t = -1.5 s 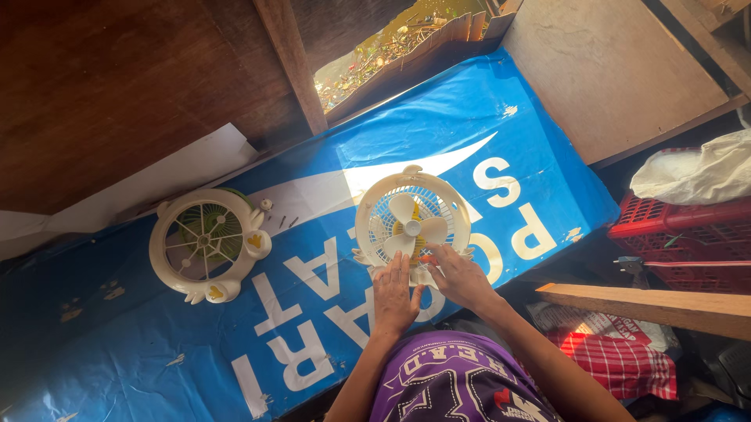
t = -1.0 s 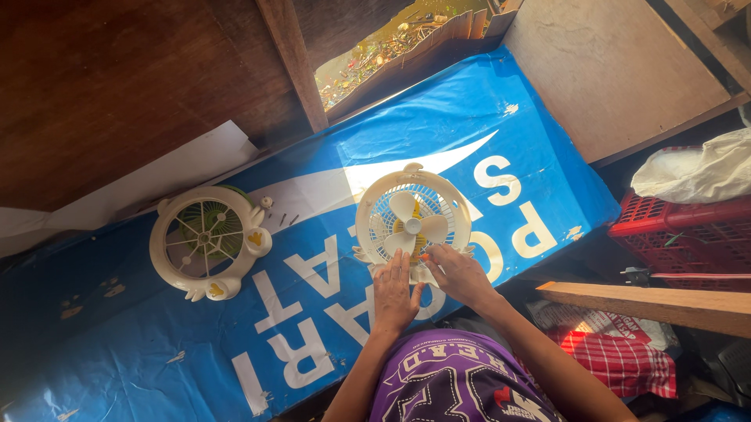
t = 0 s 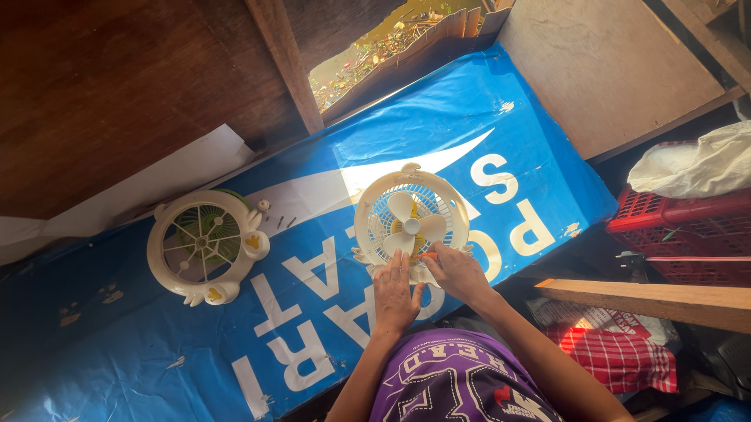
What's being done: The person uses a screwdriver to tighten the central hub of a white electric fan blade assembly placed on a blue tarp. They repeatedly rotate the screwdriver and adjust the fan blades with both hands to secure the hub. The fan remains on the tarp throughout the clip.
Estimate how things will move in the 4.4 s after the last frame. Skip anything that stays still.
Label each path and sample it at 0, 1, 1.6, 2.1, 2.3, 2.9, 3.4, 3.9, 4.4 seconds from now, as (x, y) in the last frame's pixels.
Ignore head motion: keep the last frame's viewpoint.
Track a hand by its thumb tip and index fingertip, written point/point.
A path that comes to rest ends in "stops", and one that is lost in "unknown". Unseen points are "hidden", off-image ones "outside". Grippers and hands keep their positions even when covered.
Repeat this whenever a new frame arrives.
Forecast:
right hand: (426, 262)/(433, 259) (427, 263)/(431, 249) (426, 259)/(434, 258) (427, 263)/(432, 247) (427, 264)/(433, 259) (428, 260)/(437, 254) (430, 263)/(431, 244) (430, 262)/(432, 253) (427, 260)/(433, 254)

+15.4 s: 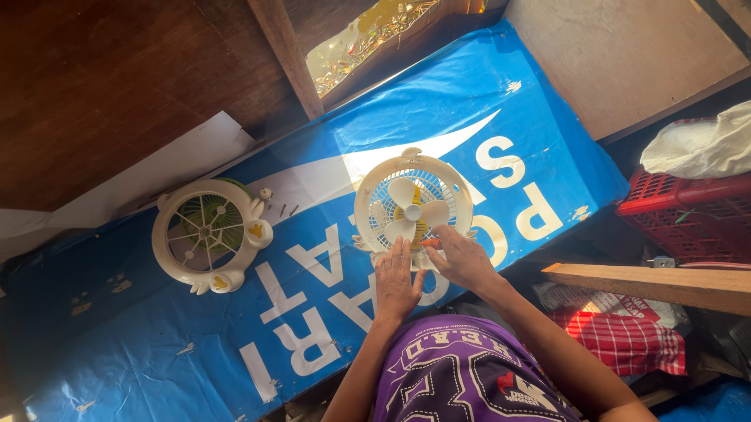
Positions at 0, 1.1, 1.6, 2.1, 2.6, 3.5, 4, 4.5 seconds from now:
orange screwdriver: (428, 243) (427, 242) (427, 245) (391, 261) (320, 277) (321, 285) (331, 286) (334, 287)
small dark screw: (293, 210) (293, 210) (293, 210) (293, 210) (293, 210) hidden hidden (302, 227)
left hand: (425, 272)/(406, 241) (426, 273)/(407, 241) (425, 274)/(406, 243) (376, 273)/(374, 261) (303, 292)/(301, 286) (320, 290)/(303, 276) (327, 296)/(310, 281) (333, 291)/(314, 278)
right hand: (426, 247)/(435, 232) (426, 247)/(436, 242) (425, 252)/(435, 247) (389, 257)/(389, 253) (293, 233)/(292, 225) (300, 229)/(290, 217) (305, 223)/(303, 219) (305, 230)/(300, 228)

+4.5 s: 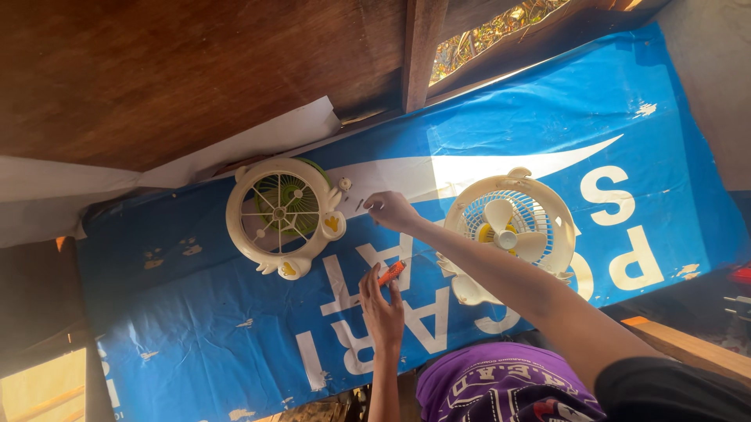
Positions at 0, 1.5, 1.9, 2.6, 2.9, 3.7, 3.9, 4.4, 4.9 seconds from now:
white fan housing with blades: (508, 237) (496, 224) stops
orange screwdriver: (390, 274) (375, 268) stops
small dark screw: (368, 206) (504, 242) hidden hidden hidden hidden hidden hidden hidden
left hand: (393, 280)/(377, 263) (479, 273)/(472, 246) (483, 274)/(475, 248) (481, 277)/(477, 248) (481, 275)/(475, 248) (472, 251)/(475, 239) (477, 243)/(475, 239) (469, 244)/(474, 233) (471, 242)/(471, 233)
right hand: (373, 211)/(367, 208) (511, 248)/(508, 244) (496, 237)/(494, 229) (488, 242)/(484, 235) (485, 240)/(482, 234) (483, 240)/(480, 235) (485, 241)/(482, 232) (510, 257)/(513, 239) (491, 259)/(484, 240)

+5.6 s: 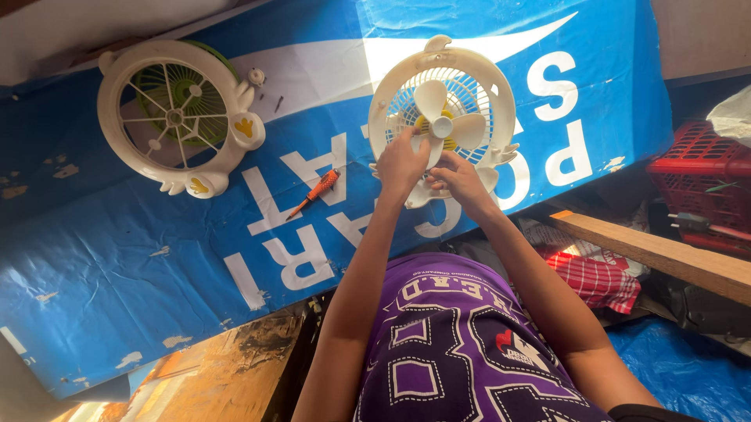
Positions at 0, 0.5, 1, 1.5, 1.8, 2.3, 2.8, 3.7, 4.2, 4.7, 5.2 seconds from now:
white fan housing with blades: (441, 120) (446, 115) (445, 122) (445, 123) (445, 123) (440, 129) (440, 129) (422, 129) stops
orange screwdriver: (316, 192) (316, 192) (316, 192) (316, 192) (316, 192) (308, 205) (403, 195) (408, 148) stops
left hand: (423, 143)/(415, 132) (422, 125)/(415, 122) (423, 133)/(422, 123) (423, 140)/(420, 134) (426, 143)/(422, 137) (351, 176)/(345, 153) (397, 212)/(401, 198) (424, 185)/(395, 146) (425, 183)/(397, 141) stops
right hand: (433, 171)/(427, 157) (435, 156)/(435, 159) (456, 163)/(455, 166) (452, 165)/(452, 170) (453, 165)/(452, 169) (464, 170)/(464, 165) (440, 207)/(436, 179) (414, 163)/(411, 145) (411, 165)/(409, 148) (413, 166)/(413, 149) (417, 170)/(415, 153)

